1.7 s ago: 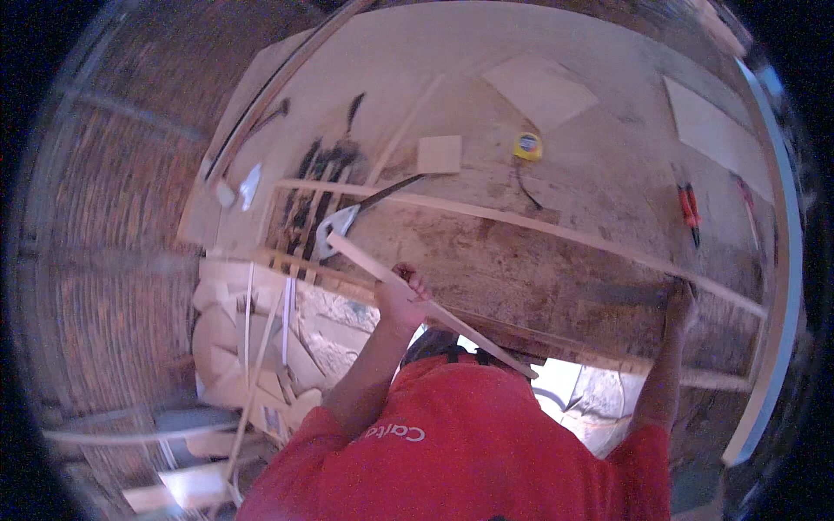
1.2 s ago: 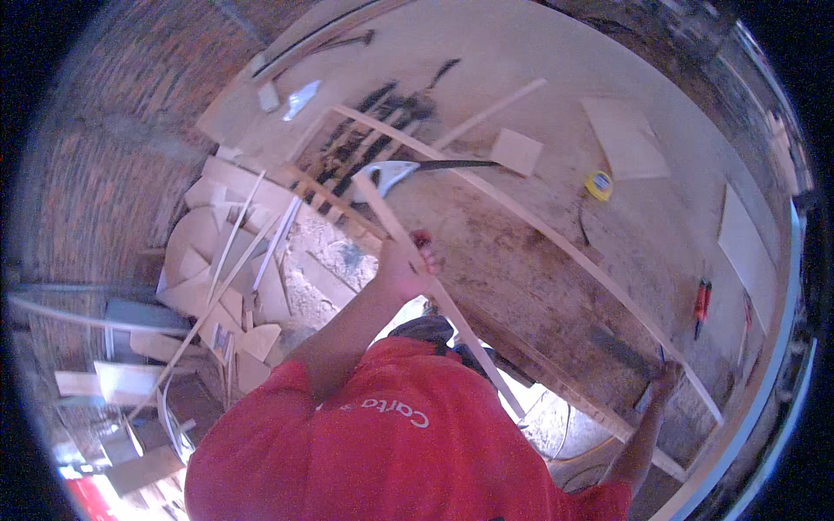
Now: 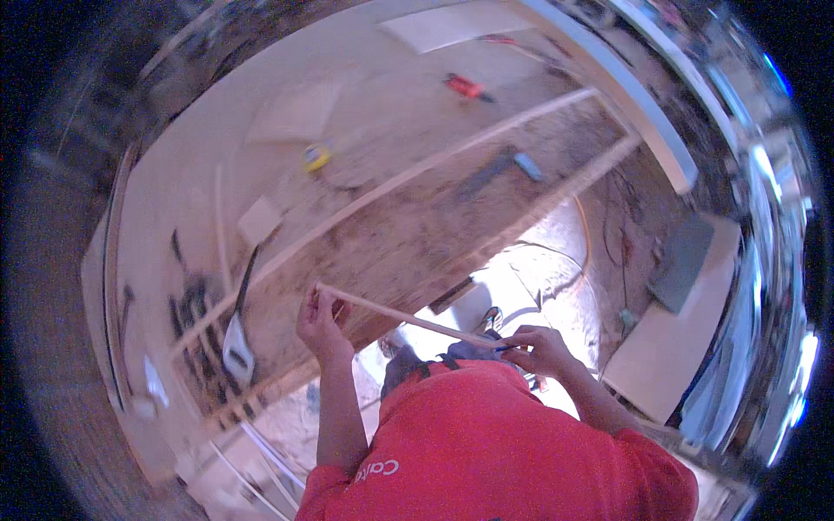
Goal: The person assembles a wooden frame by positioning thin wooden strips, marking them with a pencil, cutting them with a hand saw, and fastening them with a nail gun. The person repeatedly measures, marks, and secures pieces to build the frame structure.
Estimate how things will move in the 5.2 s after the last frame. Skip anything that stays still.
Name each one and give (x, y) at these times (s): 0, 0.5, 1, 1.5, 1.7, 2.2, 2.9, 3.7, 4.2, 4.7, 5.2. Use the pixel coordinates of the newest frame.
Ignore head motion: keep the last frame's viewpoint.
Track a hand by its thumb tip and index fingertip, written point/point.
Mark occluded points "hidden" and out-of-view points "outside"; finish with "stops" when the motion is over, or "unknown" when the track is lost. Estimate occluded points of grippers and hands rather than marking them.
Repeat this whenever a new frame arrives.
thin wooden strip: (414, 320) (543, 267) (580, 208) (630, 154) (639, 159) (632, 160) (632, 158) (632, 163) stops
blue pen: (506, 348) (636, 310) (660, 237) (673, 169) (669, 151) (665, 142) (664, 133) (666, 136) stops
left hand: (325, 292)/(317, 284) (491, 201)/(485, 193) (536, 147)/(530, 139) (556, 103)/(545, 99) (574, 110)/(567, 107) (582, 124)/(583, 109) (579, 110)/(576, 106) (575, 104)/(571, 102) (577, 95)/(575, 93) (574, 104)/(573, 100) (576, 102)/(572, 98)
right hand: (507, 356)/(505, 342) (579, 330)/(576, 319) (607, 267)/(602, 261) (645, 195)/(644, 190) (648, 176)/(649, 172) (643, 177)/(642, 173) (641, 171)/(641, 166) (643, 178)/(643, 173) stops

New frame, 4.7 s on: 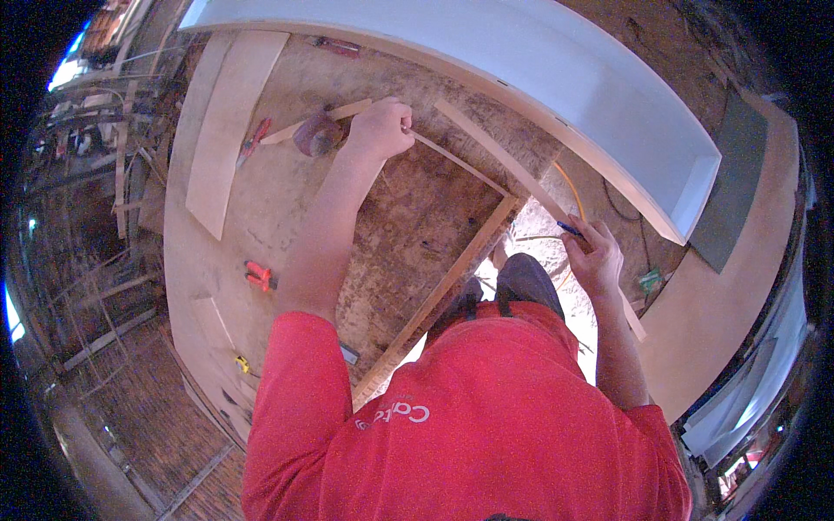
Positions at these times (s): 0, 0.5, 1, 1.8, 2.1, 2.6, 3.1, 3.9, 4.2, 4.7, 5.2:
thin wooden strip: (550, 206) (553, 210) (540, 205) (536, 200) (538, 201) (535, 200) (535, 199) (534, 199) (532, 198) (524, 199) (524, 196)
blue pen: (571, 231) (572, 234) (559, 222) (559, 218) (560, 219) (561, 218) (562, 221) (598, 220) (563, 211) (546, 211) (551, 207)
left hand: (405, 134)/(400, 129) (408, 124)/(400, 121) (449, 152)/(439, 140) (512, 199)/(505, 162) (508, 186)/(495, 163) (504, 164)/(486, 171) (505, 151)/(487, 160) stops
right hand: (568, 238)/(573, 219) (567, 243)/(573, 224) (558, 231)/(561, 211) (557, 227)/(560, 206) (557, 229)/(561, 209) (558, 229)/(562, 211) (557, 230)/(560, 210) (577, 213)/(581, 208) (538, 200)/(538, 203) (518, 199)/(524, 195) (521, 197)/(525, 193)

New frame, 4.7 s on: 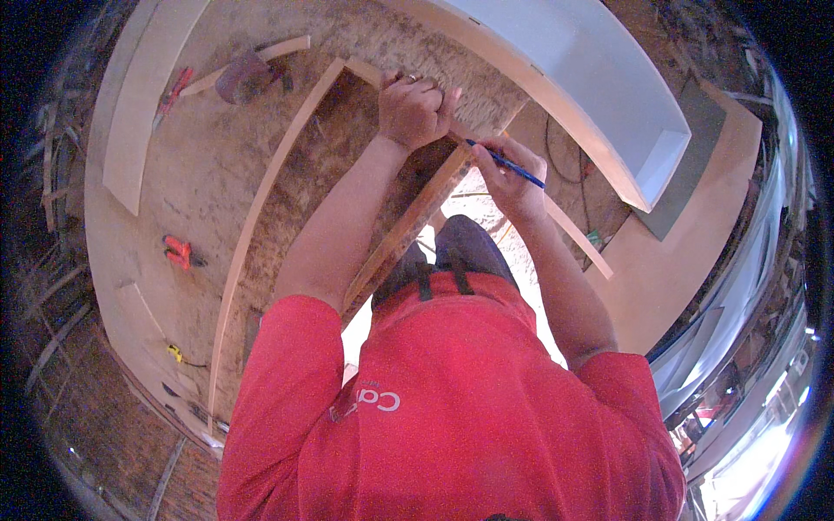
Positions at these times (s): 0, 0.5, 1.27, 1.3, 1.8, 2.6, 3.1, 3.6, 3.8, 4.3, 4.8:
thin wooden strip: (480, 150) (480, 147) (489, 143) (490, 143) (507, 147) (200, 418) (179, 424) (140, 372) (143, 372) (146, 357) (156, 377)
blue pen: (507, 164) (511, 161) (547, 179) (548, 182) (579, 154) (319, 184) (226, 213) (211, 373) (221, 381) (221, 388) (221, 396)
metal try square: (258, 331) (258, 331) (258, 331) (258, 331) (258, 331) (258, 331) (232, 326) (201, 439) (209, 434) (210, 428) (210, 438)
left hand: (456, 93)/(434, 105) (458, 93)/(435, 106) (460, 93)/(440, 107) (464, 95)/(448, 105) (421, 157)/(398, 152) (287, 425)/(286, 424) (261, 427)/(263, 423) (247, 401)/(228, 399) (257, 408)/(233, 405) (263, 396)/(238, 396) (261, 405)/(234, 406)
right hand: (476, 149)/(481, 145) (478, 148)/(482, 143) (519, 153)/(530, 140) (520, 159)/(531, 144) (539, 153)/(540, 124) (271, 278)/(251, 248) (250, 237)/(244, 223) (226, 393)/(225, 374) (236, 402)/(238, 389) (232, 408)/(232, 396) (229, 412)/(228, 401)

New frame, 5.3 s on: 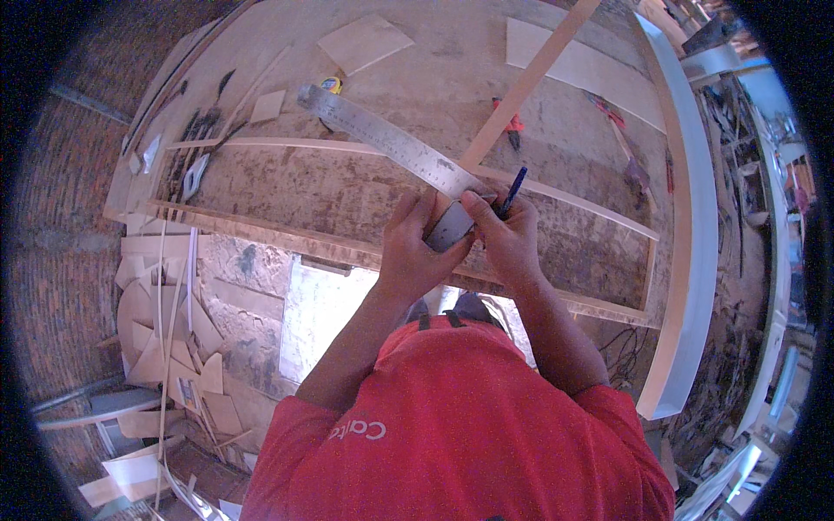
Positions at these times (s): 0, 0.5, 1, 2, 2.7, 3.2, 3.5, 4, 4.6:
thin wooden strip: (511, 102) (538, 91) (568, 117) (331, 237) (166, 309) (154, 287) (136, 303) (108, 246) (117, 171)
hand saw with white handle: (206, 159) (206, 159) (206, 159) (206, 159) (206, 159) (206, 159) (206, 159) (205, 149) (157, 143)
blue pen: (512, 193) (553, 216) (531, 218) (474, 199) hidden hidden hidden hidden hidden
metal try square: (409, 154) (420, 155) (450, 169) (362, 182) (352, 184) (355, 184) stops
left hand: (466, 235)/(440, 199) (465, 239)/(442, 200) (474, 253)/(458, 213) (353, 315)/(333, 306) (223, 381)/(222, 378) (195, 353)/(199, 352) (174, 341)/(177, 348) (126, 295)/(125, 304) (123, 193)/(117, 192)
right hand: (465, 198)/(463, 190) (528, 188)/(519, 194) (513, 211)/(513, 194) (448, 204)/(452, 197) (419, 165)/(428, 158) (270, 145)/(270, 136) (228, 176)/(227, 160) (216, 163)/(216, 147) (171, 162)/(169, 153)

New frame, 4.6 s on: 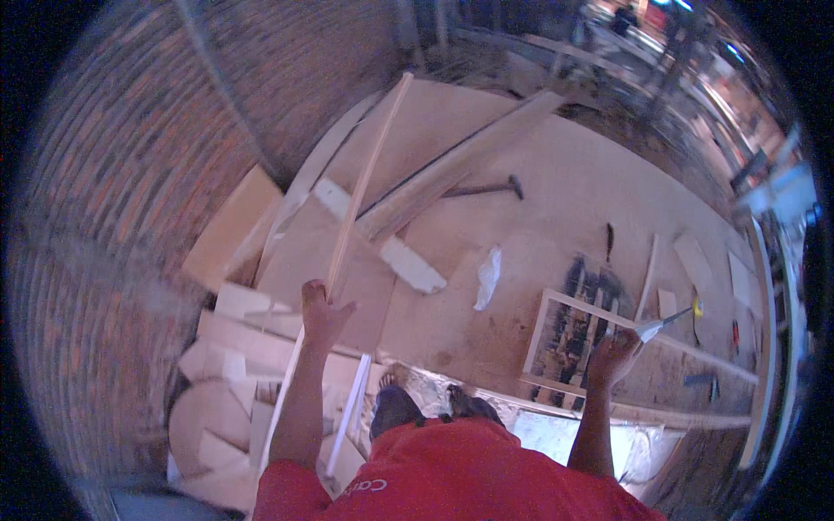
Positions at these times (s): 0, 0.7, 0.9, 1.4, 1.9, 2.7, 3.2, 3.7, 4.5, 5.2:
thin wooden strip: (339, 254) (433, 186) (466, 200) (474, 238) (500, 244) (509, 255) stops
hand saw with white handle: (657, 326) (579, 496) (579, 506) (595, 461) (610, 401) (480, 266) (479, 260) stops
long wooden channel-shaped sawing jig: (456, 164) (456, 164) (482, 172) (477, 196) (474, 205) stops
white-painted board: (379, 238) (379, 238) (412, 264) (441, 279) stops
small white plastic bag: (487, 276) (487, 276) (501, 288) (509, 276) stops
left hand: (354, 306)/(329, 295) (396, 243)/(379, 216) (424, 260)/(407, 233) (449, 265)/(428, 249) (474, 233)/(459, 231) (486, 238)/(470, 240) (487, 238)/(470, 240) (488, 239)/(472, 240) (487, 235)/(471, 238) (484, 223)/(470, 233)
right hand: (613, 340)/(627, 331) (547, 480)/(564, 480) (545, 488)/(562, 489) (550, 488)/(563, 490) (551, 426)/(582, 427) (464, 302)/(477, 300) (468, 294)/(480, 292) (473, 296)/(483, 294) (478, 279)/(486, 280) (476, 290)/(485, 288)

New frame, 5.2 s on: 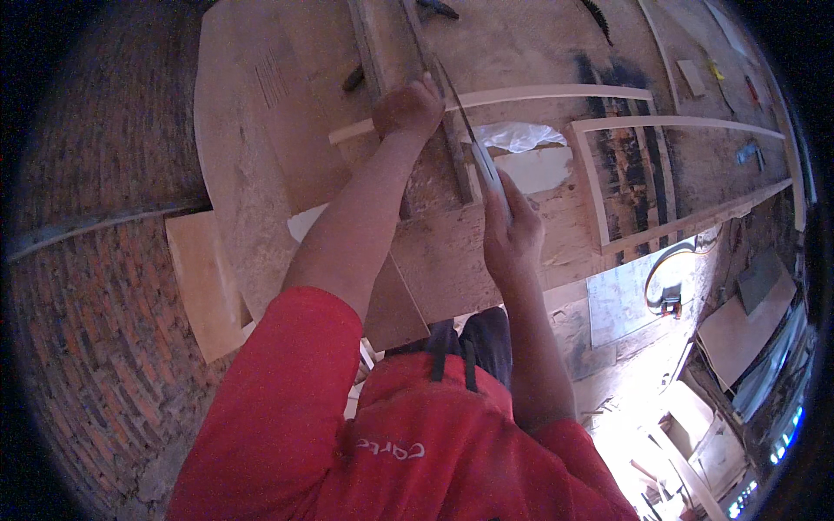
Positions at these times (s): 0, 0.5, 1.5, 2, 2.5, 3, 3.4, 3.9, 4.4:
hand saw with white handle: (476, 146) (468, 137) (472, 157) (468, 131) (474, 134) (481, 146) (471, 112) stops
right hand: (495, 194)/(499, 174) (486, 185)/(492, 167) (486, 210)/(493, 186) (479, 182)/(488, 157) (489, 180)/(496, 158) (500, 197)/(506, 173) (490, 166)/(493, 148) (486, 173)/(491, 155) (485, 165)/(488, 151)

